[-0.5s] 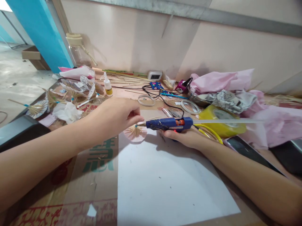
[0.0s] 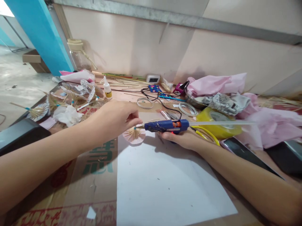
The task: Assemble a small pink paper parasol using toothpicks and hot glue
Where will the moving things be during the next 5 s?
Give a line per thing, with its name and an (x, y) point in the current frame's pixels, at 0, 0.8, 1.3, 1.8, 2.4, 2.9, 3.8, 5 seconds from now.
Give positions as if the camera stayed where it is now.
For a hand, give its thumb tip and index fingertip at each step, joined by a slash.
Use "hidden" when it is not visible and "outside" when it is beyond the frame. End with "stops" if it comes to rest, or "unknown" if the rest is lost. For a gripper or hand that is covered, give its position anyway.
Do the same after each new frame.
left hand: (139, 120)/(133, 122) (138, 119)/(133, 122) (138, 119)/(134, 122) (137, 119)/(133, 122) (133, 118)/(133, 123) (133, 118)/(133, 123) (138, 117)/(134, 119) (135, 119)/(133, 121)

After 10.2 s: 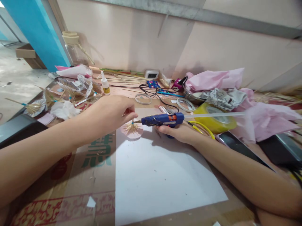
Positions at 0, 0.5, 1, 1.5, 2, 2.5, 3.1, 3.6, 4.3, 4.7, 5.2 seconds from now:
small pink paper parasol: (132, 129) (132, 129) (132, 129) (132, 129) (132, 130) (131, 130) (131, 131) (133, 123) (123, 93) (111, 67) (96, 44)
blue hot glue gun: (164, 120) (164, 119) (164, 119) (163, 119) (164, 120) (164, 120) (164, 120) (164, 115) (182, 103) (178, 104) (174, 106)
left hand: (135, 113)/(128, 116) (134, 113)/(127, 116) (132, 113)/(128, 116) (131, 112)/(129, 116) (131, 113)/(131, 117) (133, 114)/(135, 119) (135, 117)/(135, 121) (132, 107)/(135, 111) (118, 75)/(121, 78) (109, 51)/(113, 55) (87, 32)/(83, 37)
right hand: (155, 128)/(159, 131) (155, 127)/(160, 133) (155, 127)/(158, 131) (155, 127)/(159, 131) (155, 127)/(160, 132) (155, 128)/(160, 131) (155, 128)/(161, 132) (157, 121)/(158, 127) (182, 104)/(169, 115) (177, 107)/(163, 117) (173, 108)/(161, 119)

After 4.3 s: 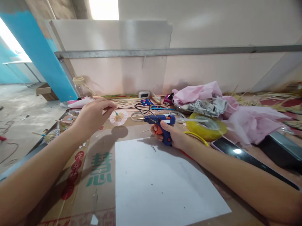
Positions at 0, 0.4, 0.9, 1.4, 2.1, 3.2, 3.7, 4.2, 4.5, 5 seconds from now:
small pink paper parasol: (118, 117) (109, 96) (97, 86) (82, 117) (83, 124) stops
blue hot glue gun: (161, 121) (159, 122) (157, 124) (160, 123) (159, 119) hidden (113, 103) stops
smartphone in purple case: (243, 157) (243, 157) (243, 157) (243, 157) (243, 157) (243, 157) (243, 157) (243, 157) (243, 161) (208, 161)
left hand: (112, 107)/(115, 107) (107, 87)/(110, 88) (90, 83)/(88, 85) (78, 126)/(82, 127) (118, 150)/(114, 154) (122, 151)/(120, 154) (122, 149)/(118, 155) (122, 150)/(116, 156) (122, 150)/(117, 155) (132, 139)/(129, 141)
right hand: (161, 122)/(157, 130) (158, 124)/(153, 133) (155, 126)/(152, 135) (156, 127)/(152, 133) (157, 120)/(156, 130) unknown

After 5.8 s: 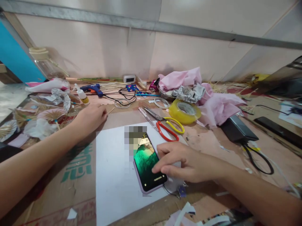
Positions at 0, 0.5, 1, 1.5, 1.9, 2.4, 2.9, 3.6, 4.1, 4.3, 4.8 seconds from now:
smartphone in purple case: (148, 161) (147, 158) (147, 158) (147, 158) (143, 153) (145, 142) (156, 140) (218, 148) (236, 145) (258, 142) (258, 142)
right hand: (159, 169)/(152, 172) (159, 141)/(148, 139) (159, 158)/(152, 130) outside/(154, 151) (143, 181)/(145, 141) (147, 157)/(150, 124) (160, 155)/(164, 126) (211, 151)/(230, 133) (175, 130)/(171, 115) (135, 125)/(130, 111) (110, 113)/(111, 116)

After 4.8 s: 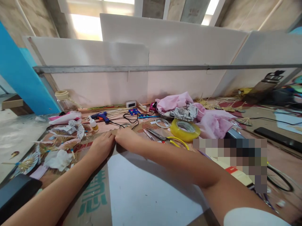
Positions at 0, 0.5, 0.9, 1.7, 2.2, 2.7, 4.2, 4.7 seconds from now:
crumpled black-and-white patterned paper: (185, 113) (185, 113) (185, 113) (185, 113) (185, 113) (177, 114) (179, 126) (179, 126)
left hand: (112, 140)/(114, 142) (115, 136)/(115, 132) (115, 137)/(115, 134) (115, 138)/(115, 137) stops
right hand: (119, 138)/(119, 141) (134, 126)/(133, 127) (154, 114)/(152, 115) (159, 123)/(158, 124) (176, 108)/(179, 104) (180, 113)/(182, 113) (174, 115)/(173, 102) (181, 113)/(178, 105)

